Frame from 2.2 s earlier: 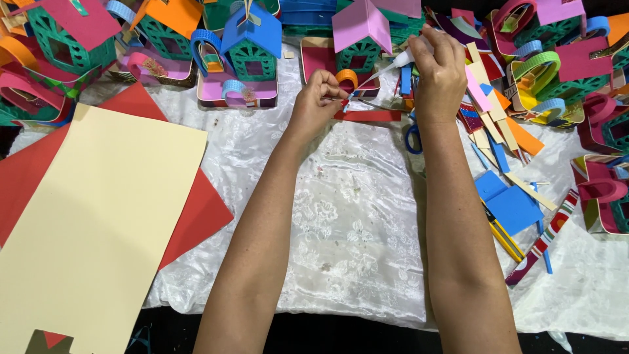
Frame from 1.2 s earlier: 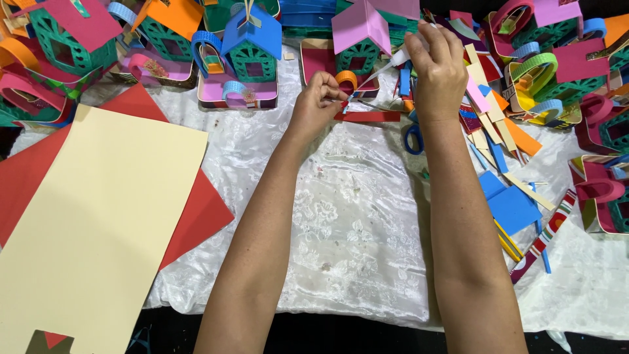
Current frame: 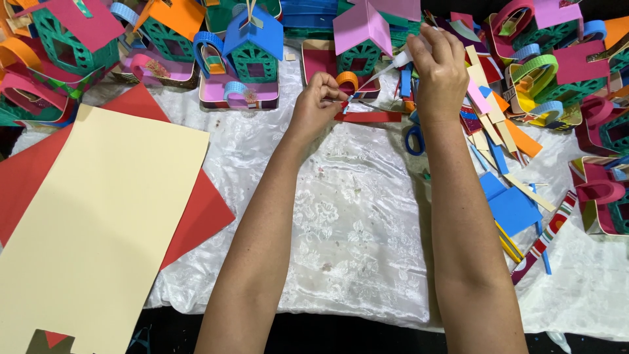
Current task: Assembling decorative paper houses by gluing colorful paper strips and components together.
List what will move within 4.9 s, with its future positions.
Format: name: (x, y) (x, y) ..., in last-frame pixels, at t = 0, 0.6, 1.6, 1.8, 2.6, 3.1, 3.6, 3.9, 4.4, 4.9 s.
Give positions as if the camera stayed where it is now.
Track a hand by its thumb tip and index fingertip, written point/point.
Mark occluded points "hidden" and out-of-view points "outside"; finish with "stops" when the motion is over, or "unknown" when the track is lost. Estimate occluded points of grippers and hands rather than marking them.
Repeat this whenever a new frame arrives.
white glue bottle with long nozzle: (403, 59) (403, 59) (403, 59) (402, 61) (410, 64) (422, 60) (420, 57) (412, 62) (417, 69) (417, 72)
right hand: (415, 47)/(412, 36) (416, 48)/(412, 37) (416, 50)/(411, 36) (414, 50)/(411, 37) (417, 59)/(414, 47) (417, 61)/(419, 50) (427, 60)/(426, 54) (424, 61)/(423, 56) (435, 62)/(433, 49) (429, 66)/(432, 58)

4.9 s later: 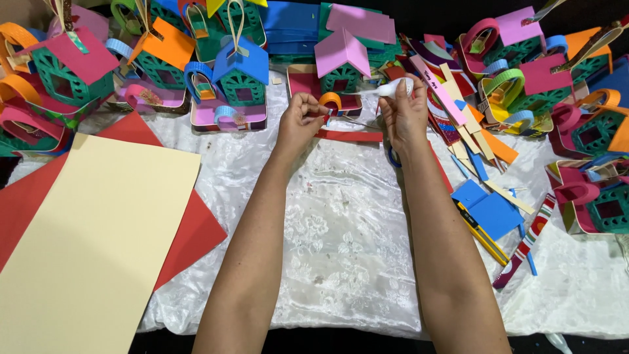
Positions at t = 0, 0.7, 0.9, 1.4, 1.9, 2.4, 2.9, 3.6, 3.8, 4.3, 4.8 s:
white glue bottle with long nozzle: (394, 88) (397, 85) (396, 80) (391, 76) (389, 74) (389, 74) (389, 75) (403, 80) (395, 78) stops
right hand: (404, 82)/(408, 75) (401, 78)/(413, 65) (400, 74)/(413, 58) (395, 69)/(408, 50) (391, 69)/(403, 49) (391, 69)/(403, 48) (390, 69)/(403, 49) (411, 72)/(423, 59) (400, 70)/(410, 56) stops

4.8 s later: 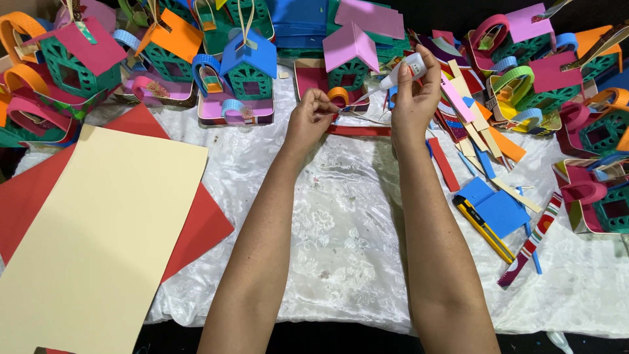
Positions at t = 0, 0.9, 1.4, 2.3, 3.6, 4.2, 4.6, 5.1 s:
white glue bottle with long nozzle: (402, 71) (427, 77) (423, 70) (396, 69) (383, 79) stops
red paper strip: (360, 131) (360, 131) (360, 131) (360, 131) (360, 131) (360, 131) (357, 132) (363, 105)
small blue paper piece: (338, 114) (338, 113) (338, 114) (337, 112) (338, 110) (348, 111) (355, 104) (380, 86)
left hand: (329, 117)/(328, 102) (329, 117)/(328, 102) (331, 120)/(327, 103) (330, 117)/(324, 98) (333, 115)/(323, 98) (336, 126)/(334, 108) (333, 132)/(336, 125) (341, 108)/(346, 101)
right hand: (406, 65)/(416, 49) (438, 68)/(444, 70) (434, 66)/(439, 73) (392, 64)/(399, 59) (345, 108)/(343, 112) (356, 110)/(355, 108) (354, 108)/(354, 100) (373, 87)/(377, 83)

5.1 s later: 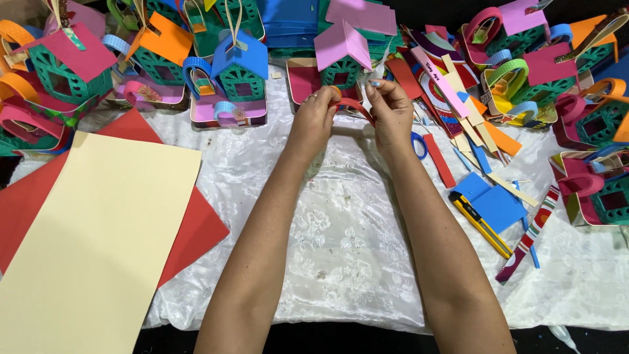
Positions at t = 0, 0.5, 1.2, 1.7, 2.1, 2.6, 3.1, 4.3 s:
red paper strip: (354, 104) (362, 103) (354, 104) (353, 100) (352, 104) (352, 105) (351, 121) (332, 133)
small blue paper piece: (374, 84) (385, 84) (371, 90) (371, 89) (370, 90) (375, 88) (372, 80) (337, 122)
left hand: (336, 107)/(340, 99) (350, 112)/(356, 93) (341, 114)/(351, 97) (343, 106)/(350, 89) (344, 112)/(350, 97) (343, 105)/(348, 99) (330, 122)/(337, 119) (321, 133)/(327, 121)
right hand: (367, 84)/(371, 81) (377, 83)/(380, 83) (364, 88)/(368, 86) (366, 88)/(369, 86) (363, 90)/(367, 87) (368, 89)/(372, 88) (363, 84)/(368, 77) (337, 130)/(335, 123)

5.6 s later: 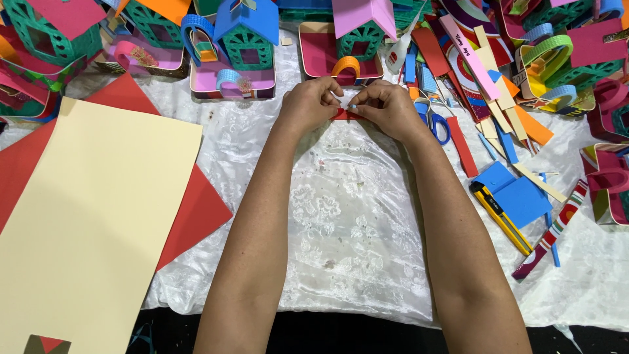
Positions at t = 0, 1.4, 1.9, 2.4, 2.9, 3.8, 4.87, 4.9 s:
red paper strip: (346, 115) (352, 115) (345, 115) (344, 115) (343, 114) (354, 107) (364, 73) (365, 73)
small blue paper piece: (352, 106) (351, 99) (347, 106) (350, 109) (347, 112) (353, 118) (363, 87) (363, 88)
left hand: (333, 113)/(341, 99) (334, 112)/(341, 99) (333, 112)/(341, 99) (333, 113)/(341, 100) (333, 112)/(341, 100) (339, 114)/(347, 103) (346, 101)/(348, 81) (346, 101)/(348, 81)
right hand: (353, 111)/(350, 103) (354, 100)/(347, 96) (351, 115)/(347, 106) (350, 112)/(348, 102) (347, 116)/(349, 106) (371, 106)/(369, 102) (374, 97)/(375, 81) (374, 97)/(375, 81)

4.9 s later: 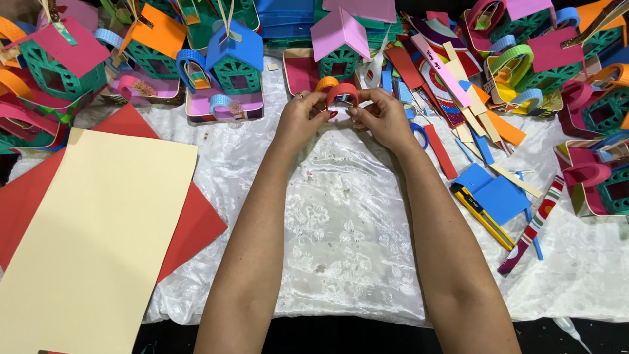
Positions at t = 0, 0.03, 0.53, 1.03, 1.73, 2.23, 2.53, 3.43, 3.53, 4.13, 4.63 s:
white glue bottle with long nozzle: (371, 72) (371, 72) (371, 72) (371, 72) (371, 72) (371, 72) (371, 72) (375, 68) (374, 67) (385, 74) (373, 91)
red paper strip: (343, 88) (343, 89) (345, 86) (343, 76) (353, 103) (346, 110) (343, 116) (348, 114) (348, 114) (349, 118) (345, 123)
small blue paper piece: (343, 101) (343, 101) (343, 98) (341, 94) (341, 108) (331, 120) (326, 122) hidden hidden hidden hidden
left hand: (329, 115)/(329, 96) (329, 115)/(329, 97) (330, 114)/(330, 95) (328, 111)/(324, 83) (323, 125)/(331, 112) (329, 125)/(327, 108) (324, 127)/(325, 117) (324, 114)/(330, 111) (325, 115)/(332, 113) (327, 117)/(334, 110) (329, 119)/(333, 112)
right hand: (353, 110)/(353, 95) (353, 110)/(353, 95) (353, 109)/(354, 95) (353, 105)/(355, 91) (367, 92)/(367, 90) (357, 105)/(359, 96) (354, 112)/(356, 100) (371, 77)/(385, 54) (369, 75)/(381, 56) (379, 77)/(383, 71) (365, 95)/(369, 83)

